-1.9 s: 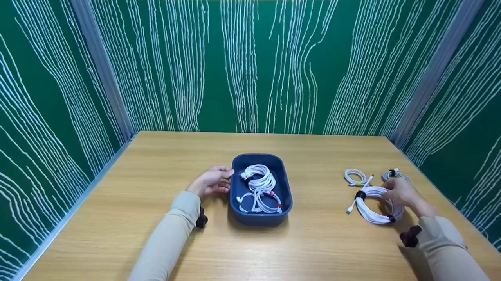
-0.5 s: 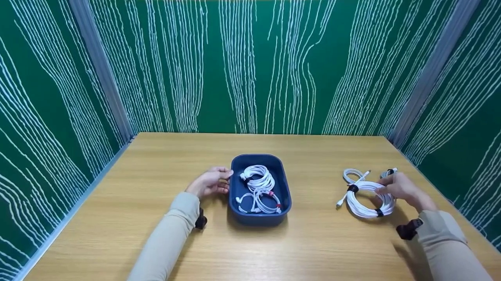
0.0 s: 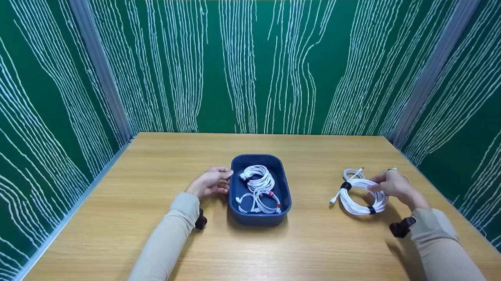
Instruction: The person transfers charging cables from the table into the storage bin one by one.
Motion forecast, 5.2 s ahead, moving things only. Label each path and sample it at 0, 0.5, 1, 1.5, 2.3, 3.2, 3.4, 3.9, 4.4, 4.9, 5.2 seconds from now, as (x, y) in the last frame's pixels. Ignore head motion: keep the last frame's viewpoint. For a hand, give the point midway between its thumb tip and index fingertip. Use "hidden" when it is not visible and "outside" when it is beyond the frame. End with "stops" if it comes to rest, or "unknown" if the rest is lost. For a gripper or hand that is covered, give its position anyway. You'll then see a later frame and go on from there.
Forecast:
large white coiled cable with black straps: (363, 197) (356, 194) (350, 192) (345, 191) (336, 188) (328, 185) (327, 184) (322, 181) (316, 179) (307, 177) (301, 177)
right hand: (378, 185) (371, 183) (365, 182) (360, 180) (351, 177) (344, 174) (343, 173) (338, 170) (331, 167) (322, 166) (316, 165)

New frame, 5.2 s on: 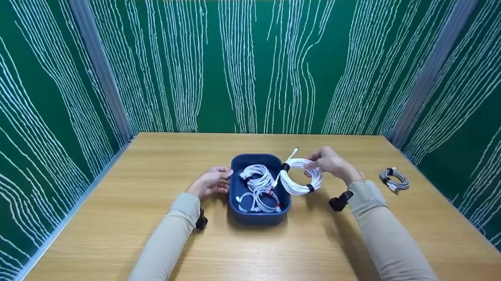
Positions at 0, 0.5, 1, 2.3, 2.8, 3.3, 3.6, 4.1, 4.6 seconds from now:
large white coiled cable with black straps: (301, 176) (292, 177) (282, 178) (265, 192) stops
right hand: (315, 165) (305, 165) (295, 165) (277, 167) (307, 153) (344, 153) (357, 163) (361, 172) (365, 175)

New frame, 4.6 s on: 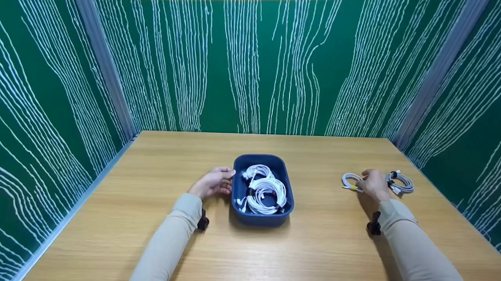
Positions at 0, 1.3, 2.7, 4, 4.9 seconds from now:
small white coiled cable with yellow tie: (353, 182) (356, 184) (341, 177) (324, 172) (307, 167)
right hand: (369, 177) (372, 179) (356, 172) (339, 165) (322, 161)

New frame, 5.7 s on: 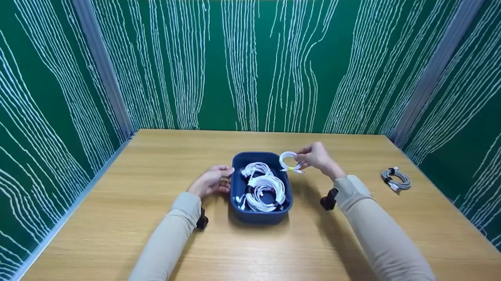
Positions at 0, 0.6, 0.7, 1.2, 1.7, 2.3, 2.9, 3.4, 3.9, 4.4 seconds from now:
small white coiled cable with yellow tie: (290, 162) (279, 160) (278, 160) (269, 168) stops
gray coiled cable with black straps: (396, 179) (396, 179) (396, 179) (396, 179) (396, 179) (396, 179) (396, 179) (390, 181) (390, 183) (388, 186)
right hand: (305, 156) (293, 154) (292, 154) (296, 147) (345, 144) (394, 161) (398, 174) (408, 185) (410, 189) (410, 189)

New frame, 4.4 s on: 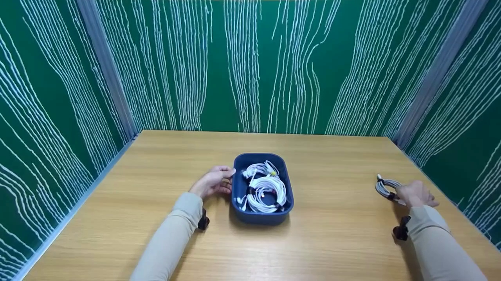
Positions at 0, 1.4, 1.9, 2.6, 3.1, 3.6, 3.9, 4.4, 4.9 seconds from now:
gray coiled cable with black straps: (389, 189) (383, 187) (375, 182) (361, 177) (353, 173) (347, 171) (343, 170) (337, 168) (330, 168)
right hand: (412, 192) (402, 185) (394, 180) (380, 174) (372, 170) (366, 168) (362, 166) (355, 165) (349, 164)

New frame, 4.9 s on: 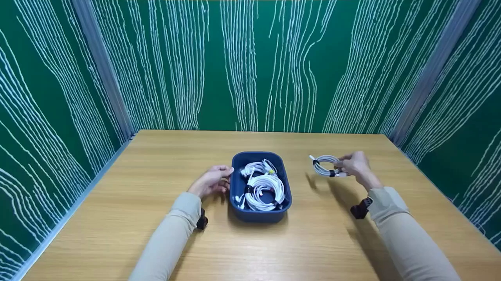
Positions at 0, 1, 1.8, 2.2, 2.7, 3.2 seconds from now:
gray coiled cable with black straps: (327, 166) (314, 161) (305, 159) (299, 158) (292, 158) hidden
right hand: (346, 162) (332, 156) (323, 154) (317, 153) (310, 153) unknown

